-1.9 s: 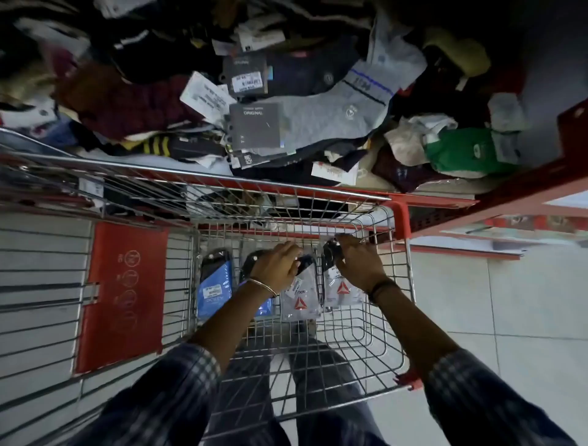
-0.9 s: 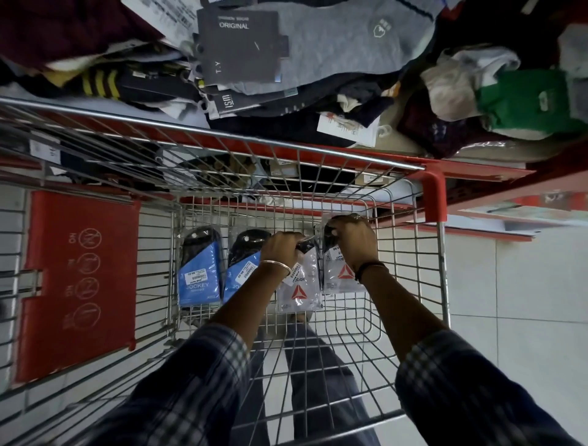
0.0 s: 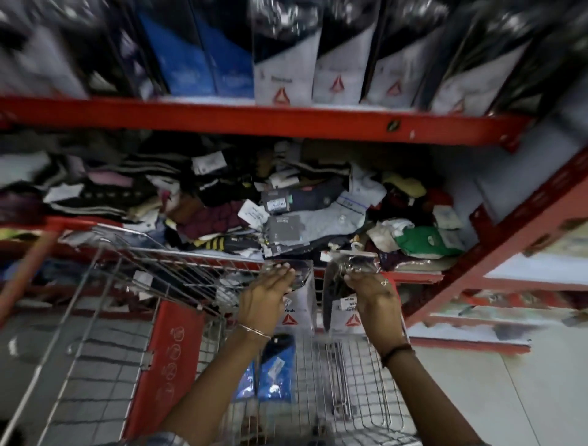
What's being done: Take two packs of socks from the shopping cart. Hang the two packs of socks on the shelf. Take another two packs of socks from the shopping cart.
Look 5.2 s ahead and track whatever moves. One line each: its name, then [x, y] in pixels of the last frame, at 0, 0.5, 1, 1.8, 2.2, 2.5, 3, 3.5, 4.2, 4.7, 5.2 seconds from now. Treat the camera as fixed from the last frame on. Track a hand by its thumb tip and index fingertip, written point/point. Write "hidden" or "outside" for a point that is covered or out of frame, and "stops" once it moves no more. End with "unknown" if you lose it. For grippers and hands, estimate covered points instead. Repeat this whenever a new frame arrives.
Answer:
grey Reebok sock pack: [293, 298] [304, 189] [390, 16] [358, 30] [358, 36] [358, 38] [361, 39] [364, 40] [316, 48] stops
grey Reebok sock pack: [349, 294] [402, 191] [486, 114] [450, 16] [436, 19] [433, 21] [429, 33] [428, 37] [396, 52] stops
left hand: [276, 303]/[293, 277] [285, 163]/[310, 137] [365, 28]/outside [344, 49]/[367, 13] [345, 58]/[365, 29] [345, 61]/[364, 28] [347, 63]/[365, 32] [356, 63]/[372, 21] [255, 254]/[261, 249] [236, 331]/[241, 334] [244, 348]/[248, 329]
right hand: [365, 291]/[347, 278] [418, 174]/[402, 164] [502, 109]/[490, 92] [451, 12]/outside [443, 4]/[429, 6] [398, 89]/[424, 26] [418, 114]/[400, 73] [407, 109]/[393, 92] [296, 264]/[294, 250] [275, 324]/[272, 317] [272, 344]/[276, 325]

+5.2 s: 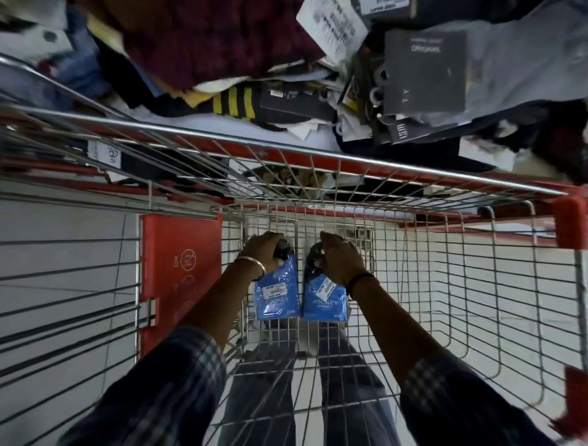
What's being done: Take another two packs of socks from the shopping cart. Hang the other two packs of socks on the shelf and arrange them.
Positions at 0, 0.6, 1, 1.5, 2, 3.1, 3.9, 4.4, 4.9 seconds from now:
blue Jockey sock pack: [277, 282] [277, 290] [278, 288] [279, 289] [278, 297] hidden hidden hidden hidden
blue Jockey sock pack: [324, 284] [325, 304] [326, 305] [337, 304] [448, 338] hidden hidden hidden hidden
left hand: [279, 261]/[281, 233] [278, 256]/[284, 251] [279, 255]/[284, 248] [273, 285]/[287, 265] [239, 263]/[281, 225] unknown
right hand: [319, 258]/[322, 231] [320, 267]/[320, 256] [313, 268]/[314, 259] [347, 279]/[329, 271] [503, 241]/[447, 210] unknown

